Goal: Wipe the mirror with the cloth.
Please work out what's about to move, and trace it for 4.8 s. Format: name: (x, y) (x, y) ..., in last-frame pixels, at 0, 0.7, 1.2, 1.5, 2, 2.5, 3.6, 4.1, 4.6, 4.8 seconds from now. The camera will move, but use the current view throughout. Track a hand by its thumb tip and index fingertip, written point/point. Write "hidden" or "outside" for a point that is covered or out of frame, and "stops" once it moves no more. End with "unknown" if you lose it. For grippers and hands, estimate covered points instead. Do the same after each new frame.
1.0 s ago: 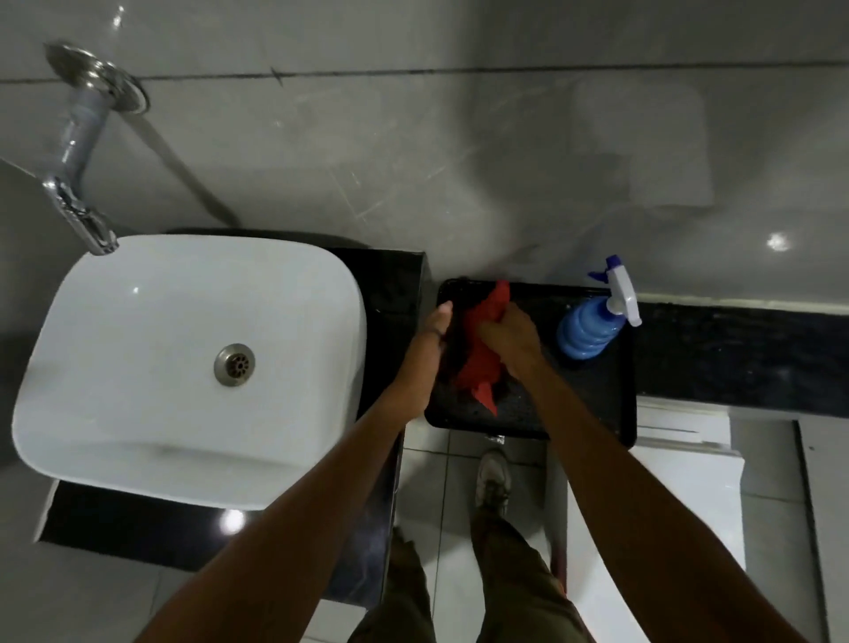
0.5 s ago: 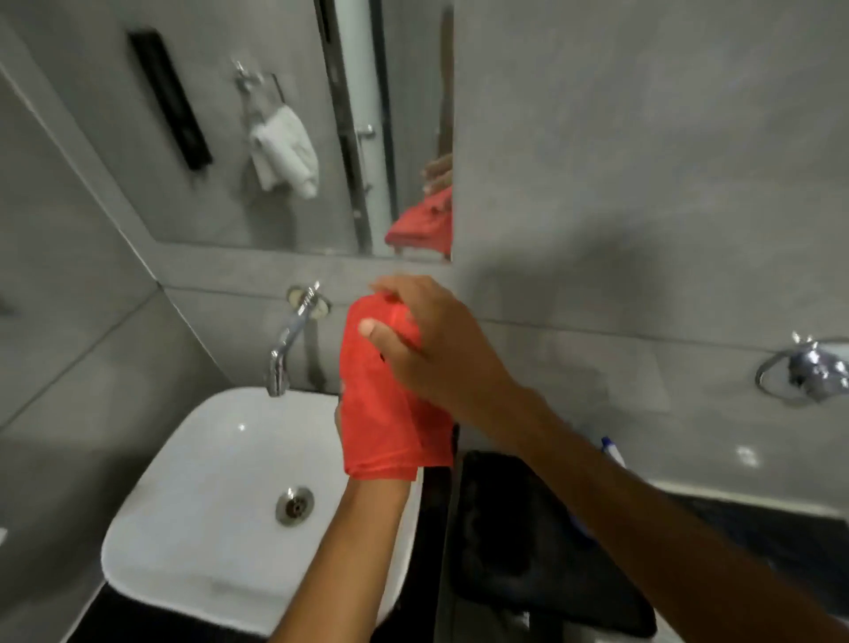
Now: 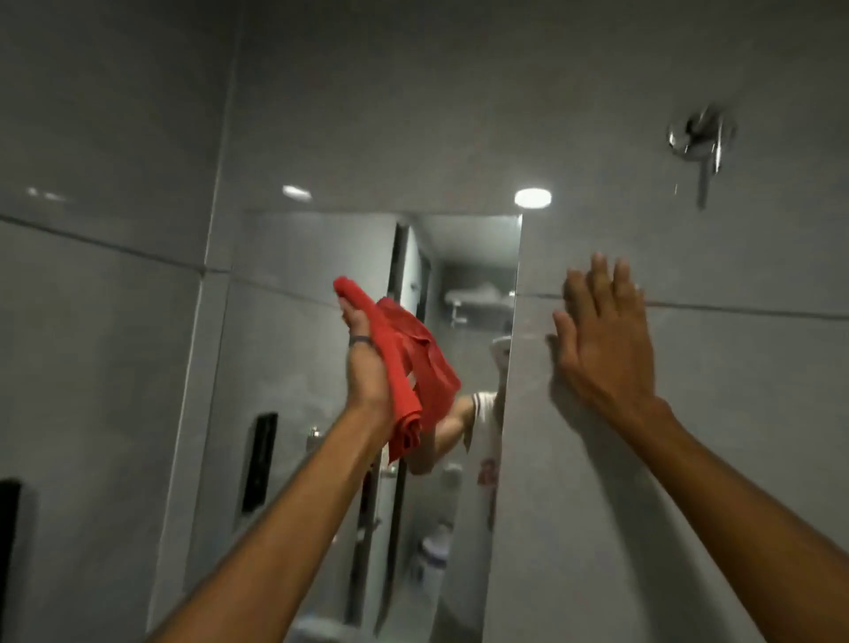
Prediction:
red cloth: (395, 365) (485, 312) (484, 293) (469, 462) (449, 640) (486, 273) (257, 346) (248, 538) (297, 597) (406, 603)
left hand: (395, 300)/(380, 290) (537, 314)/(548, 262) (528, 268)/(509, 222) (518, 451)/(501, 399) (495, 629)/(479, 569) (534, 255)/(518, 206) (294, 338)/(293, 295) (286, 530)/(278, 481) (313, 567)/(280, 539) (454, 592)/(430, 539)
right hand: (567, 319)/(586, 276) (563, 323)/(572, 276) (565, 324)/(576, 279) (560, 375)/(580, 328) (523, 554)/(544, 500) (542, 306)/(561, 269) (312, 332)/(321, 291) (319, 434)/(332, 385) (401, 513)/(401, 459) (452, 524)/(452, 466)

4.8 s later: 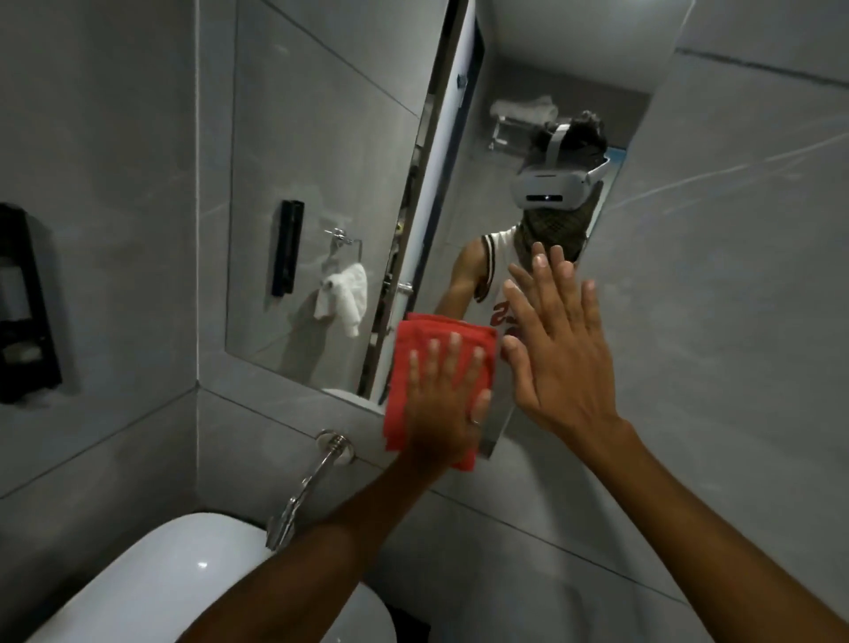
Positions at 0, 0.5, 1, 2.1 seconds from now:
red cloth: (439, 390) (371, 248) (541, 179) (477, 461)
left hand: (485, 389)/(471, 342) (410, 224)/(381, 169) (614, 185)/(626, 103) (459, 513)/(506, 465)
right hand: (510, 329)/(522, 271) (541, 269)/(555, 205) (651, 241)/(680, 182) (588, 462)/(595, 410)

